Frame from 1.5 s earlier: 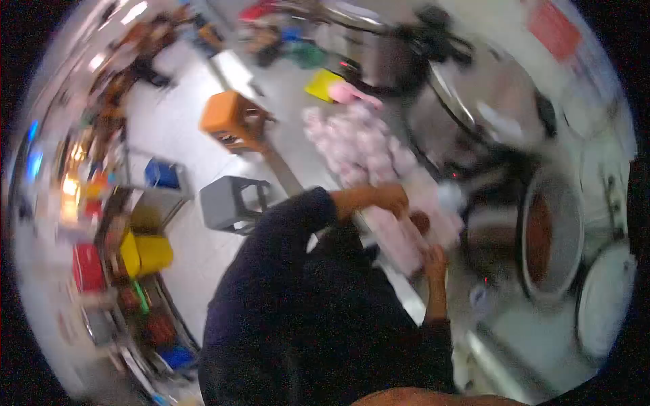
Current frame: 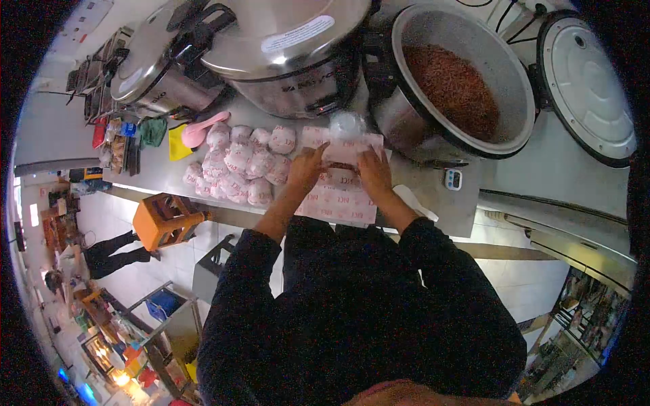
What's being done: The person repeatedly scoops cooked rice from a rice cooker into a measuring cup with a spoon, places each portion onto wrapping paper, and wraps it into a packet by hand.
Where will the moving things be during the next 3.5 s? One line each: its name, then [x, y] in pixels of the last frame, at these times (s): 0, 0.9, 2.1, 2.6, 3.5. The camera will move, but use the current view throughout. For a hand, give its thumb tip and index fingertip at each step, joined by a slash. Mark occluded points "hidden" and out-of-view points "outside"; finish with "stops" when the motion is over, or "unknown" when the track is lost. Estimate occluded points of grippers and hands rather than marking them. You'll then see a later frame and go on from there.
pink printed wrapping paper with rice portion: [341, 168] [338, 156] [337, 172] [340, 179] [212, 157]
left hand: [326, 174]/[325, 145] [325, 163]/[325, 155] [325, 170]/[319, 159] [332, 195]/[327, 178] [223, 151]/[214, 150]
right hand: [359, 169]/[359, 149] [353, 159]/[342, 143] [356, 174]/[354, 164] [361, 186]/[357, 172] [312, 205]/[297, 200]

